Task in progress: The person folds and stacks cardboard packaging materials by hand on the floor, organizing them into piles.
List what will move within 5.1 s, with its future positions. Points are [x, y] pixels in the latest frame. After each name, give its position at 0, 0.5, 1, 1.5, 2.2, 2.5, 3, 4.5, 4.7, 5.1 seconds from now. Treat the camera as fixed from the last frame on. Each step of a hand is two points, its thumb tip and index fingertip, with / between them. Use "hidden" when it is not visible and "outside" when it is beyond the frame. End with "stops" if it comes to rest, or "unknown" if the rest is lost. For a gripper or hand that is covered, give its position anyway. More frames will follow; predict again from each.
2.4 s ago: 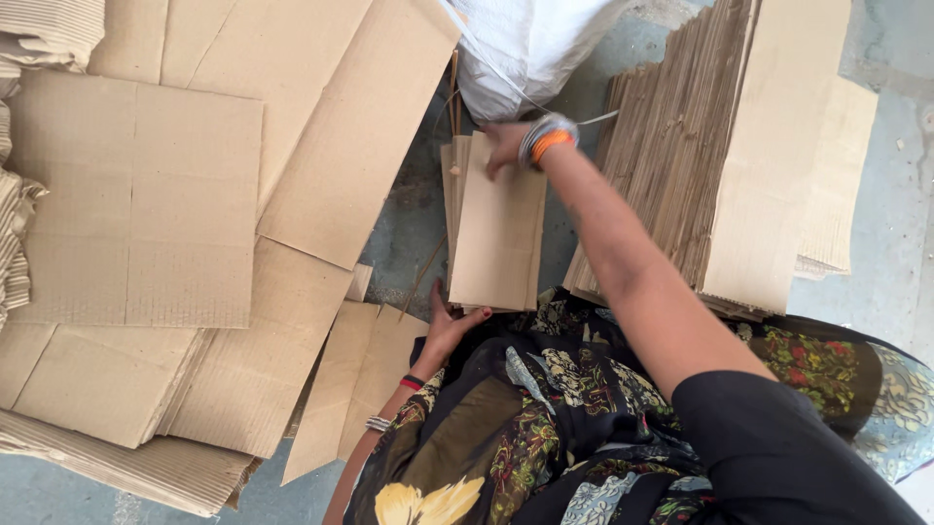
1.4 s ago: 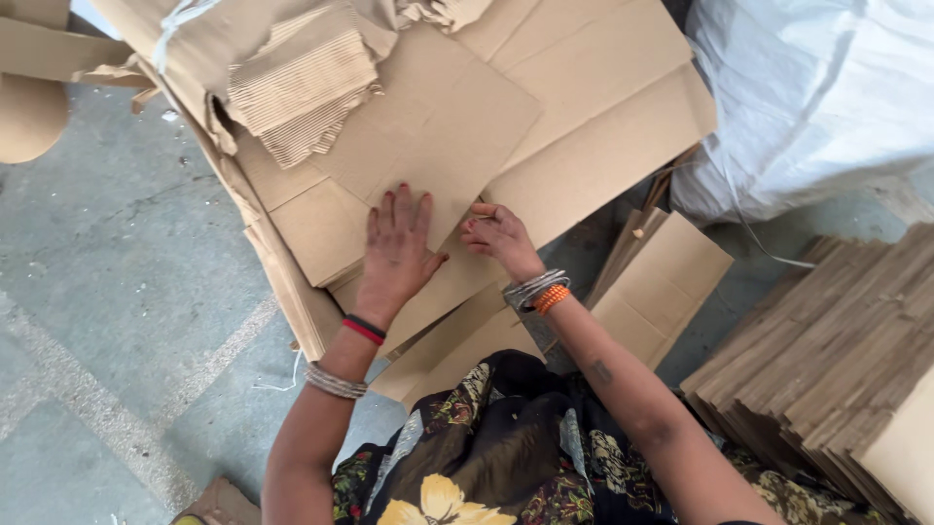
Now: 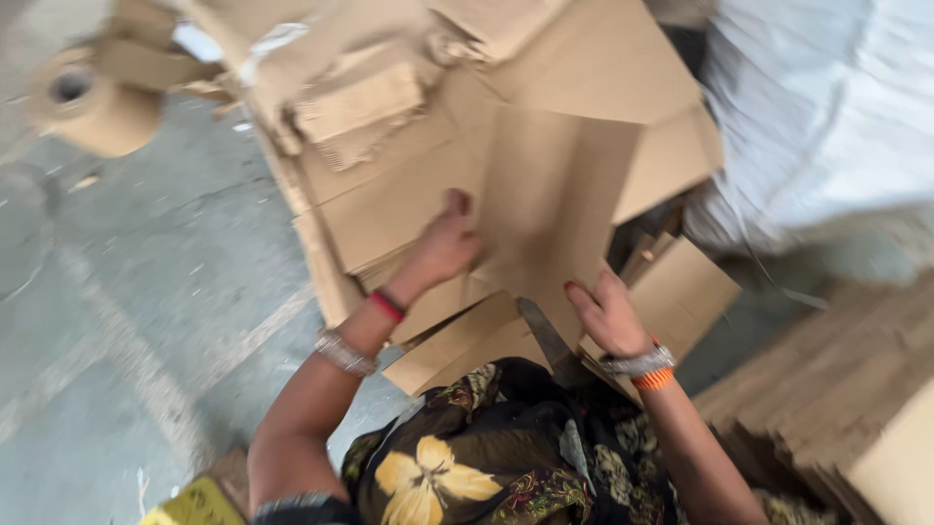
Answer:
creased brown cardboard sheet: [555, 201] [616, 181] [645, 184] [590, 229] [521, 163] [533, 184] [567, 211] [599, 267] [614, 266] [610, 273]
left hand: [477, 236]/[472, 204] [515, 204]/[515, 156] [506, 169]/[519, 136] [539, 188]/[551, 167] [417, 171]/[413, 121] [396, 191]/[400, 135] [405, 220]/[423, 174] [543, 258]/[540, 253] [479, 196]/[477, 194] [495, 190]/[478, 164]
right hand: [569, 289]/[566, 269] [578, 289]/[572, 282] [721, 296]/[695, 255] [527, 252]/[498, 224] [437, 324]/[420, 295] [449, 311]/[433, 280] [490, 263]/[477, 229] [597, 258]/[584, 238] [604, 258]/[595, 235] [631, 261]/[630, 230]

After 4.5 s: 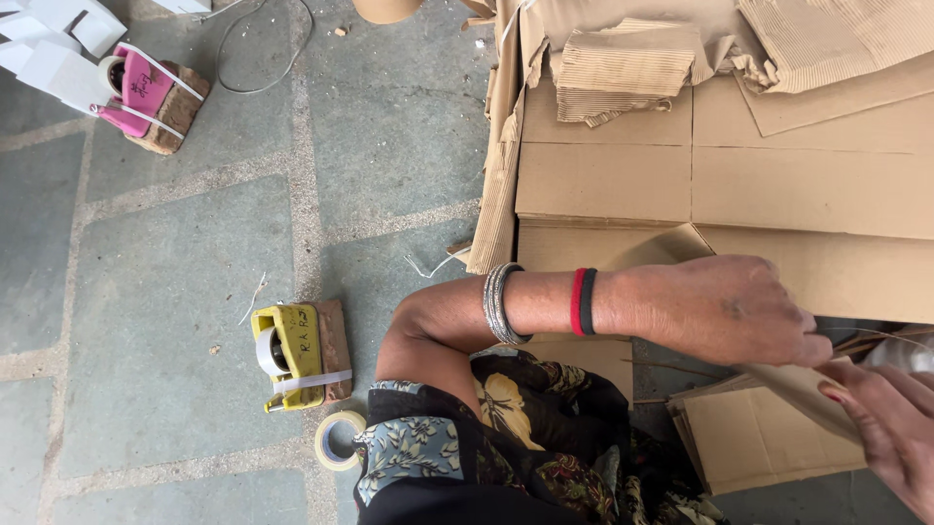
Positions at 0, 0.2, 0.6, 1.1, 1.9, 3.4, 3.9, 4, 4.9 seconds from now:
creased brown cardboard sheet: [788, 385] [814, 395] [829, 399] [914, 401] [800, 389] [767, 373] [761, 379] [760, 398] [757, 377]
left hand: [786, 342]/[787, 335] [789, 246]/[783, 243] [801, 250]/[808, 216] [707, 212]/[779, 157] [831, 292]/[898, 256] [775, 329]/[835, 289] [742, 320]/[836, 270] [746, 333]/[850, 269] [750, 330]/[825, 285]
right hand: [822, 379]/[820, 351] [836, 385]/[838, 357] [880, 411]/[899, 382] outside [795, 326]/[835, 303] [817, 350]/[843, 346] [814, 347]/[816, 318] [788, 344]/[812, 324] [808, 329]/[807, 308]

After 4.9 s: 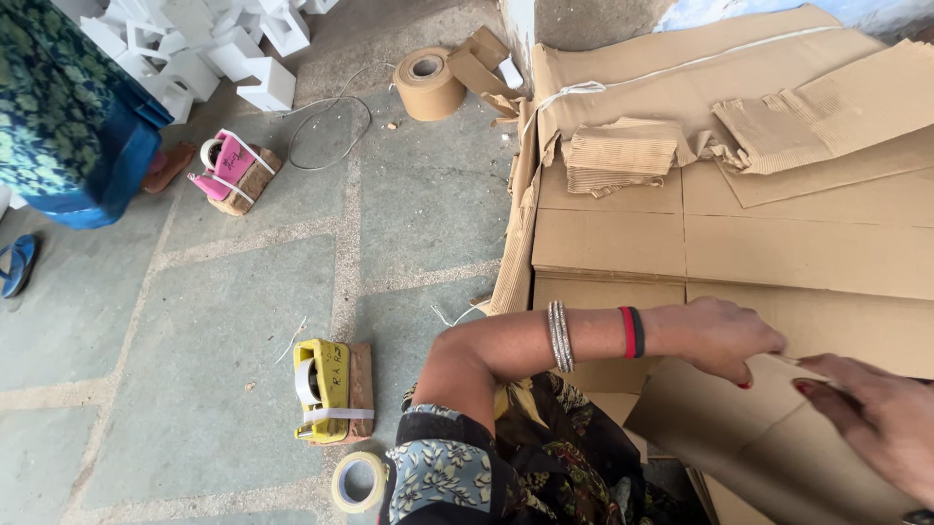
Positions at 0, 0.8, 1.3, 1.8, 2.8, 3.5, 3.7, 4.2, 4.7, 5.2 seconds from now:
creased brown cardboard sheet: [759, 437] [748, 446] [775, 446] [835, 384] outside outside outside outside outside outside
left hand: [747, 389]/[811, 345] [750, 414]/[763, 390] [771, 414]/[786, 415] [769, 308]/[772, 289] outside [889, 406]/[905, 377] [904, 423]/[903, 381] outside [862, 523]/[877, 452] outside/[827, 470]
right hand: [800, 388]/[798, 368] [797, 413]/[815, 406] [838, 457]/[829, 438] outside [910, 431]/outside outside outside outside outside outside

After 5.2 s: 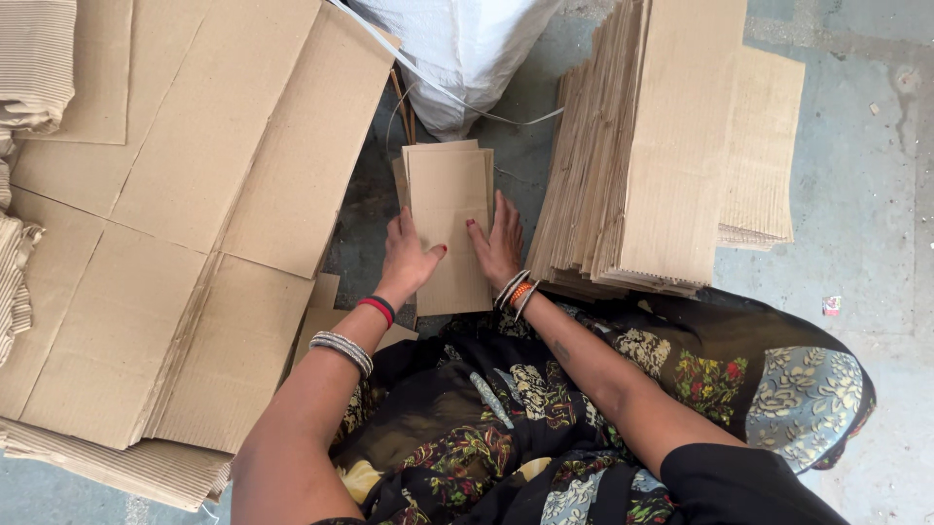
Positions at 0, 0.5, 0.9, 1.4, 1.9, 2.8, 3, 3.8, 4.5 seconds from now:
bunch of rectangular cardboard flaps: hidden hidden hidden [120, 413] [120, 413] [59, 387] [29, 389] [79, 388] [60, 393]
stack of large flattened cartons: [109, 219] [109, 219] [109, 219] [109, 219] [109, 219] [111, 239] [107, 243] [122, 243] [114, 242]
left hand: [444, 251]/[400, 208] [445, 246]/[403, 238] [455, 255]/[405, 238] [199, 286]/[163, 268] [228, 313]/[163, 265] [168, 338]/[171, 287] [131, 340]/[106, 292] [171, 276]/[137, 257] [163, 258]/[157, 253]
right hand: [470, 224]/[501, 192] [463, 223]/[491, 196] [466, 227]/[495, 199] [371, 253]/[374, 211] [288, 296]/[278, 273] [286, 308]/[274, 288] [261, 312]/[247, 290] [204, 277]/[136, 247] [185, 249]/[129, 239]

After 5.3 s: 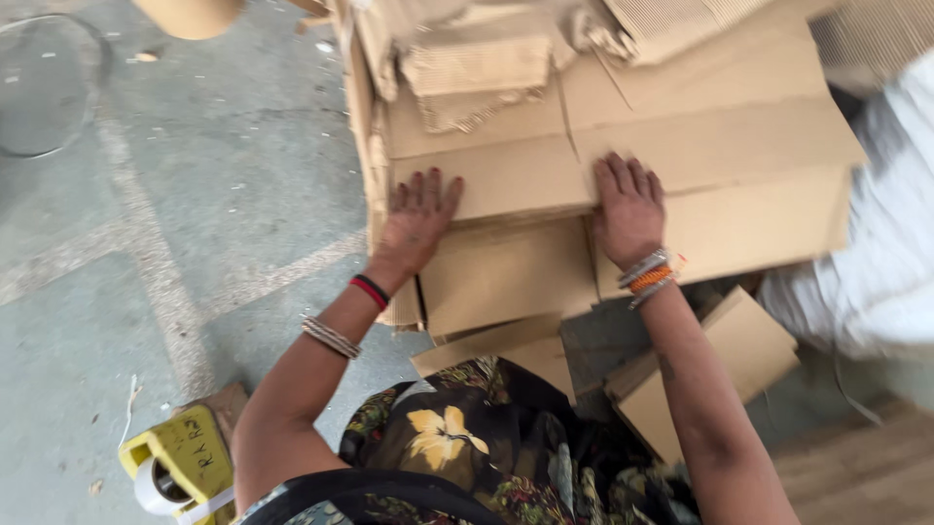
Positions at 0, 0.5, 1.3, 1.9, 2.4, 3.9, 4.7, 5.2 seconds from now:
bunch of rectangular cardboard flaps: [493, 182] [526, 200] [532, 218] [539, 220] [535, 217] [530, 215] [532, 209] [532, 207]
stack of large flattened cartons: [569, 134] [599, 142] [612, 146] [612, 148] [610, 144] [609, 141] [602, 141] [593, 143]
left hand: [421, 220]/[454, 180] [470, 246]/[483, 206] [422, 188]/[415, 183] [449, 184]/[442, 182] [444, 173]/[444, 174] [430, 188]/[453, 196] [434, 169]/[447, 177] [430, 166]/[437, 175]
right hand: [599, 207]/[601, 160] [564, 243]/[560, 244] [517, 250]/[514, 248] [492, 247]/[483, 241] [484, 257]/[481, 254] [471, 323]/[489, 286] [440, 255]/[434, 214] [434, 222]/[431, 185]

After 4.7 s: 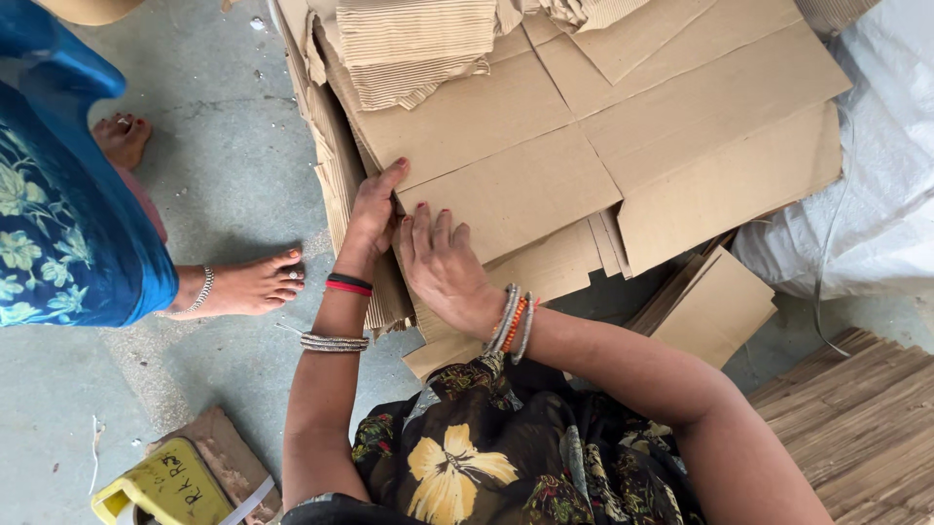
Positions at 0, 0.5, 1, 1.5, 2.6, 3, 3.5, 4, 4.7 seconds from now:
bunch of rectangular cardboard flaps: [511, 197] [510, 194] [513, 189] [523, 185] [540, 214] [522, 204] [436, 263] [632, 232] [715, 318]
stack of large flattened cartons: [578, 120] [571, 121] [573, 120] [575, 121] [588, 101] stops
left hand: [401, 163]/[414, 169] [395, 160]/[404, 169] [403, 146]/[421, 154] [414, 148]/[418, 153] [494, 179]/[497, 199] [528, 200]/[511, 185] [421, 276]/[417, 243] [626, 268]/[613, 227] [684, 329]/[691, 287]
right hand: [420, 255]/[409, 213] [408, 220]/[401, 180] [424, 189]/[435, 161] [432, 201]/[442, 181] [453, 265]/[465, 238] [630, 168]/[640, 139] [631, 159]/[640, 120] [700, 256]/[652, 235] [756, 323]/[760, 320]

